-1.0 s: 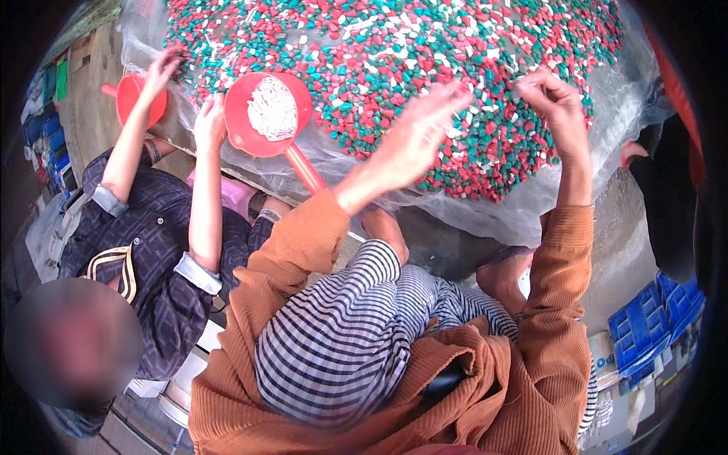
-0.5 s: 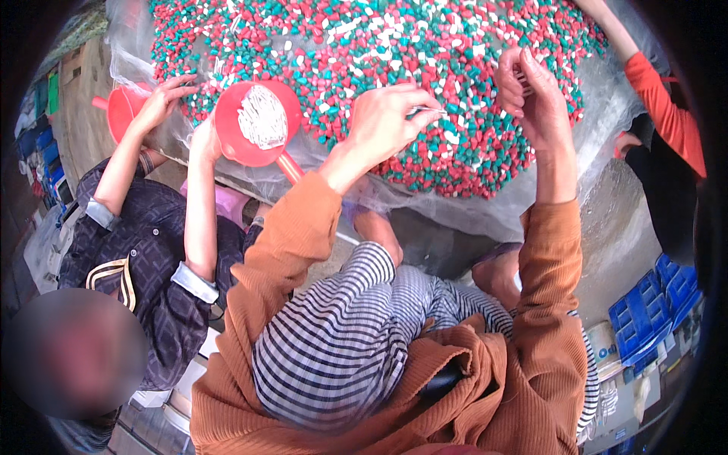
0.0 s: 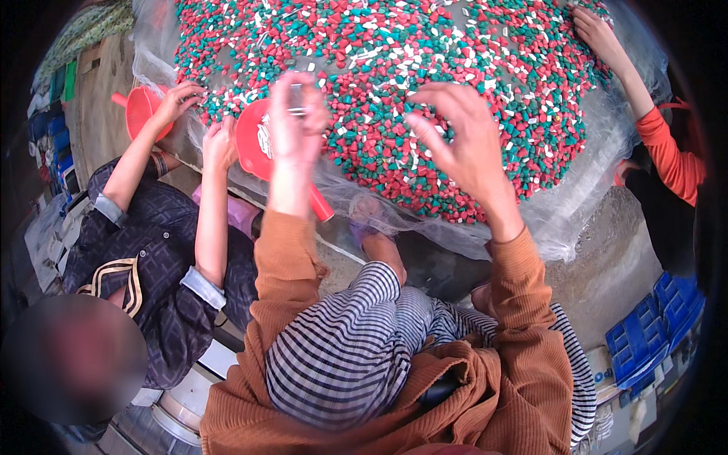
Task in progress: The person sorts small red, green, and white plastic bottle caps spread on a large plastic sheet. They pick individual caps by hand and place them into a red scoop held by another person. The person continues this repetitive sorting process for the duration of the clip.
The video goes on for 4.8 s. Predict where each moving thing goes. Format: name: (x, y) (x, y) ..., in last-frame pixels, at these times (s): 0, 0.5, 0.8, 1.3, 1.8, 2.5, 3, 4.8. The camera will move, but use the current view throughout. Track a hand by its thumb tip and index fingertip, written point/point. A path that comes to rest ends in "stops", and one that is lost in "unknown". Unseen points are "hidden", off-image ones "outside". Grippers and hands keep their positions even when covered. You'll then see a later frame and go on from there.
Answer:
small bunch of silver metal pins: hidden hidden hidden hidden (359, 66) (340, 138) (276, 116) hidden
left hand: (290, 73)/(308, 81) (276, 95)/(269, 83) (390, 85)/(397, 75) (438, 79)/(441, 72) (367, 74)/(368, 52) (327, 87)/(351, 90) (284, 119)/(277, 129) (361, 89)/(365, 66)
right hand: (410, 120)/(422, 102) (444, 114)/(445, 103) (498, 119)/(489, 96) (542, 82)/(541, 71) (521, 105)/(524, 92) (381, 149)/(374, 126) (469, 98)/(465, 68) (473, 95)/(469, 76)

